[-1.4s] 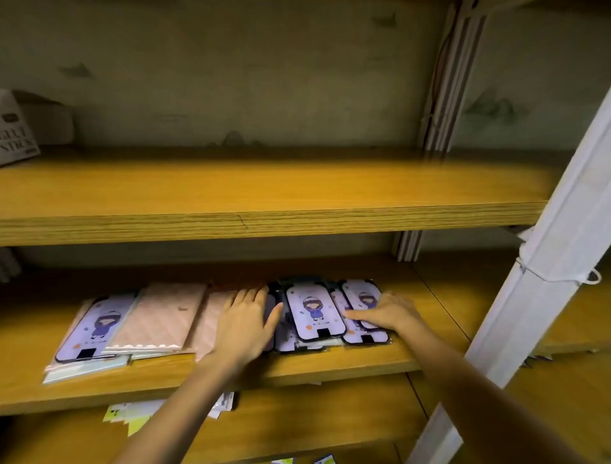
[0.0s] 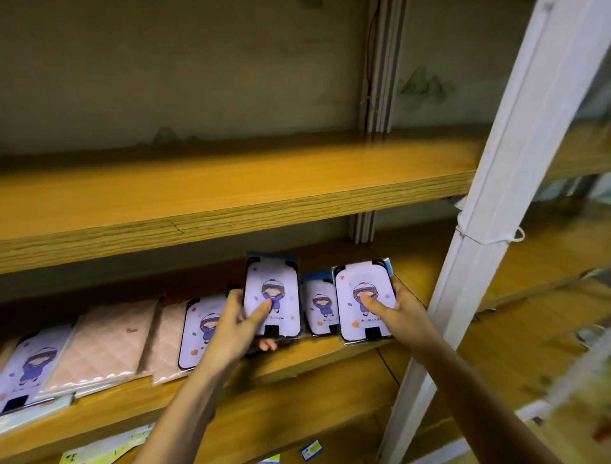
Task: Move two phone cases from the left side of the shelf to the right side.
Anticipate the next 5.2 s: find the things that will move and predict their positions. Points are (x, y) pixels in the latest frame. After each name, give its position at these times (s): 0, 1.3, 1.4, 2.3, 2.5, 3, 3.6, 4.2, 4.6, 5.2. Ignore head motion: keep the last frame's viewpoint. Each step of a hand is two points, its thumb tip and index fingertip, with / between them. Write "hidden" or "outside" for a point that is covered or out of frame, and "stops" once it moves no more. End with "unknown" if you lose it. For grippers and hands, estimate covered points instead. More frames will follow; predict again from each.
purple cartoon phone case: (272, 297) (608, 335) (606, 314) outside outside (594, 229) stops
purple cartoon phone case: (365, 300) outside outside outside outside outside outside stops
left hand: (272, 300)/(262, 295) outside/(595, 333) outside/(593, 312) outside/(600, 230) outside/(608, 226) (602, 227)/(578, 229) outside/(586, 228) outside outside/(599, 413) (439, 424)/(395, 411)
right hand: (360, 296)/(370, 287) outside outside outside outside outside outside outside outside/(586, 348) (443, 377)/(409, 358)

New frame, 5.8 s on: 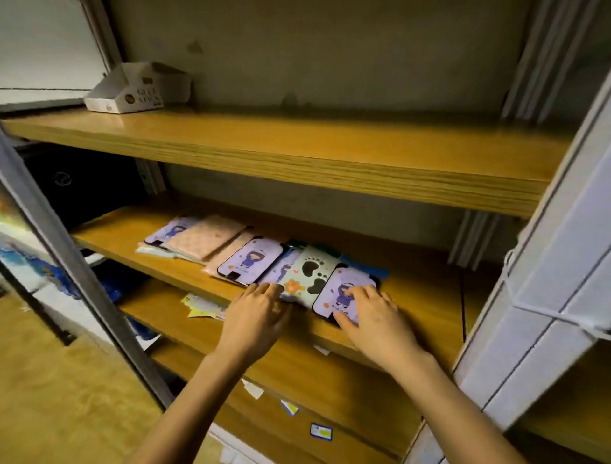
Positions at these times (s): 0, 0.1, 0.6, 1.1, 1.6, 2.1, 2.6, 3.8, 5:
purple cartoon phone case: (344, 293) (344, 293) (343, 292) (367, 297) (367, 312) (367, 348) outside outside outside
green footprint package with orange bear: (308, 276) (308, 276) (308, 276) (310, 276) (312, 273) (289, 293) (319, 416) outside outside
left hand: (296, 299)/(288, 279) (299, 293)/(294, 273) (289, 275)/(287, 260) (325, 292)/(298, 247) (311, 272)/(303, 259) (277, 290)/(285, 282) (310, 429)/(324, 380) outside outside
right hand: (333, 307)/(348, 280) (331, 299)/(359, 276) (308, 296)/(380, 286) (366, 289)/(392, 291) (364, 304)/(392, 307) (368, 342)/(386, 345) outside outside outside

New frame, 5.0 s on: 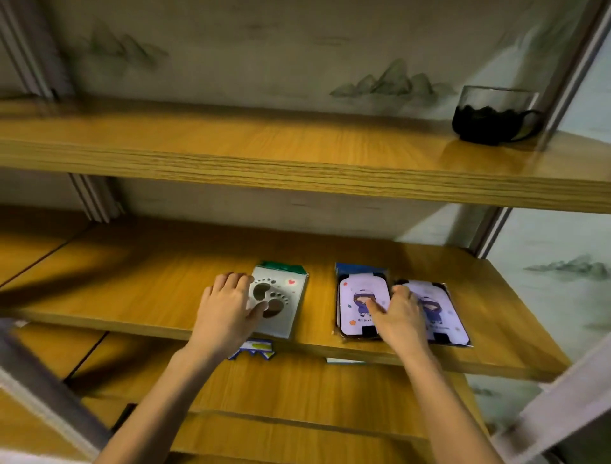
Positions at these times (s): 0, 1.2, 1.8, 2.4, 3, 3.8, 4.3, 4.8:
green footprint package with orange bear: (273, 299) (261, 295) stops
left hand: (270, 296)/(256, 267) outside outside outside outside outside outside outside
right hand: (366, 299)/(393, 287) outside outside outside outside outside outside outside

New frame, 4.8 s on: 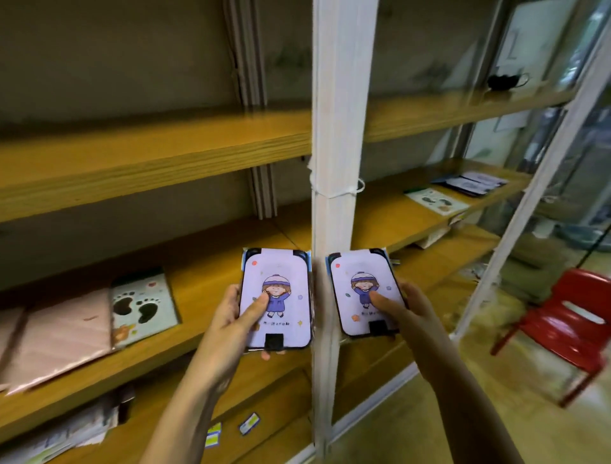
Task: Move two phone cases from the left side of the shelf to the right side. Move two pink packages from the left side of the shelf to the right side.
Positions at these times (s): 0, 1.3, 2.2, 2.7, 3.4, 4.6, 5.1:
purple cartoon phone case: (276, 298) (480, 185) (470, 179) stops
purple cartoon phone case: (365, 292) (524, 189) (499, 167) (487, 174) stops
left hand: (269, 296)/(268, 286) (481, 177)/(474, 174) (473, 173)/(459, 173) (478, 171)/(462, 169) (477, 189)/(457, 187) (361, 419)/(330, 432) (128, 413)/(80, 419)
right hand: (369, 294)/(373, 284) (527, 187)/(526, 185) (502, 167)/(496, 164) (489, 171)/(486, 171) (485, 176)/(468, 171) (352, 356)/(318, 348) (162, 351)/(141, 337)

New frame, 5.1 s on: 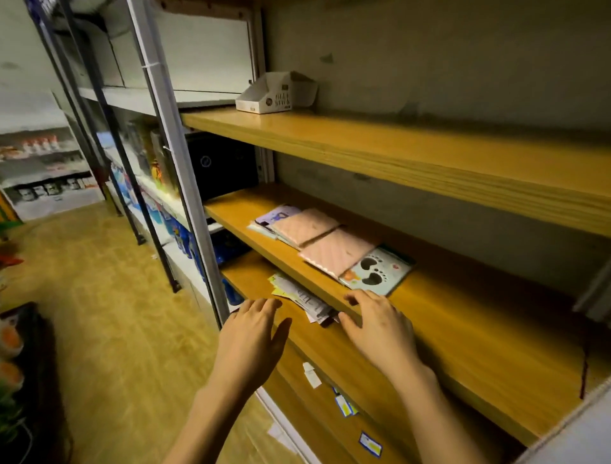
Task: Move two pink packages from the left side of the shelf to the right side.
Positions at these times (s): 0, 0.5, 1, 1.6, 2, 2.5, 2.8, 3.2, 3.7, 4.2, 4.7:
pink quilted package: (304, 226) (304, 226) (304, 226) (300, 225) (296, 215) (342, 263) (400, 343) outside outside outside outside
pink quilted package: (337, 251) (337, 251) (333, 250) (339, 254) (344, 265) (386, 335) outside hidden hidden hidden outside
left hand: (293, 310)/(284, 289) (291, 240)/(292, 231) (279, 216)/(282, 209) (301, 233)/(293, 209) (293, 209)/(290, 205) (323, 247)/(332, 246) (378, 315)/(387, 308) outside outside outside outside
right hand: (338, 305)/(342, 286) (332, 249)/(361, 251) (309, 251)/(360, 251) (335, 249)/(354, 251) (339, 261)/(362, 266) (375, 333)/(407, 345) outside unknown

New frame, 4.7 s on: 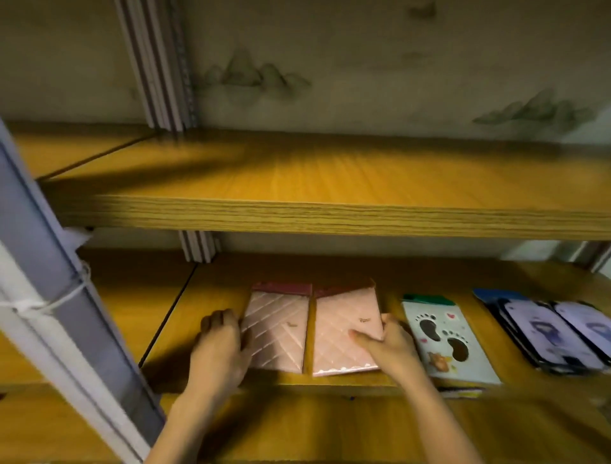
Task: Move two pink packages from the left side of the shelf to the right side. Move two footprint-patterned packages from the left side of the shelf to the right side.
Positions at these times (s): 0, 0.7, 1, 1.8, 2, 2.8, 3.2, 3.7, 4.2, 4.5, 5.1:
pink quilted package: (347, 329) (346, 345) stops
left hand: (253, 327)/(237, 318) (165, 413)/(150, 403) outside outside outside outside outside outside outside outside outside
right hand: (349, 328)/(366, 321) (249, 378)/(242, 342) outside/(50, 444) outside outside outside/(7, 284) outside/(19, 298) outside/(2, 303) outside outside outside

